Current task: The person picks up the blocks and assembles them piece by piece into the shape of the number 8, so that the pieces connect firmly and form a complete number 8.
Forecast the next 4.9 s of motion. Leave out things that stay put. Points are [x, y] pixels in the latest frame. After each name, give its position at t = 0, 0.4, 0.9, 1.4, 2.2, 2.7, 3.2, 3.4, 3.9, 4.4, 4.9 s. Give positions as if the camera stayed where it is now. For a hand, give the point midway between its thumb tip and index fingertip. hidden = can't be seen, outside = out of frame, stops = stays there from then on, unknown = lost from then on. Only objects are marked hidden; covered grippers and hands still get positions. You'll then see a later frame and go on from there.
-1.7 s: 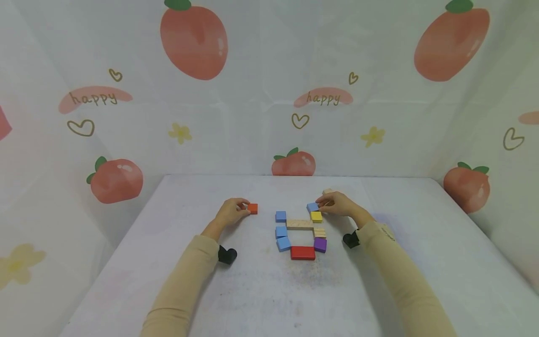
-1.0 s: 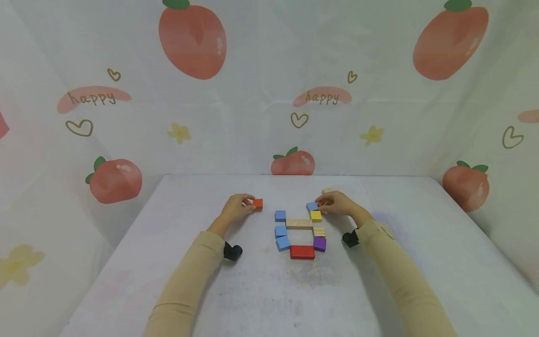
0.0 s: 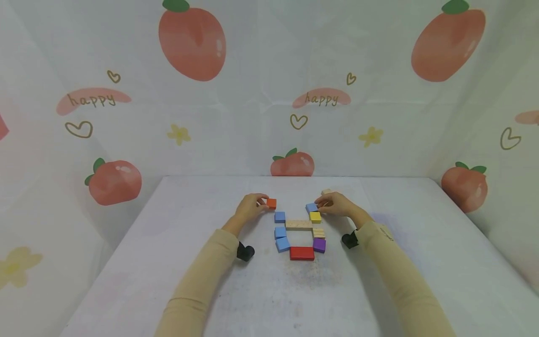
small orange-red square block: [271, 203] [275, 204] [278, 205] stops

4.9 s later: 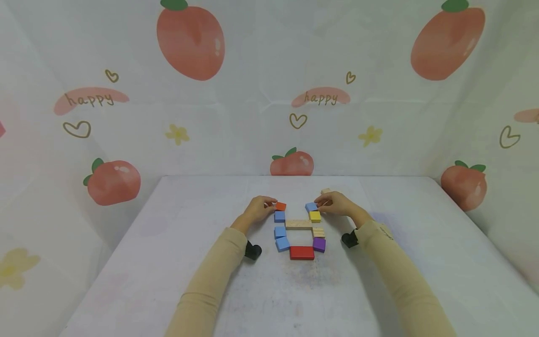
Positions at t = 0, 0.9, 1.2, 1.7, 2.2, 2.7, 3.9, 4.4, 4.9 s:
plain wooden rectangular block: [326, 192] [326, 192] [326, 192] [329, 196] [329, 196] [329, 196] [322, 193] [316, 191] [311, 192]
right hand: [315, 208] [323, 201] [332, 197] [334, 199] [333, 200] [332, 200] [326, 196] [320, 194] [315, 194]

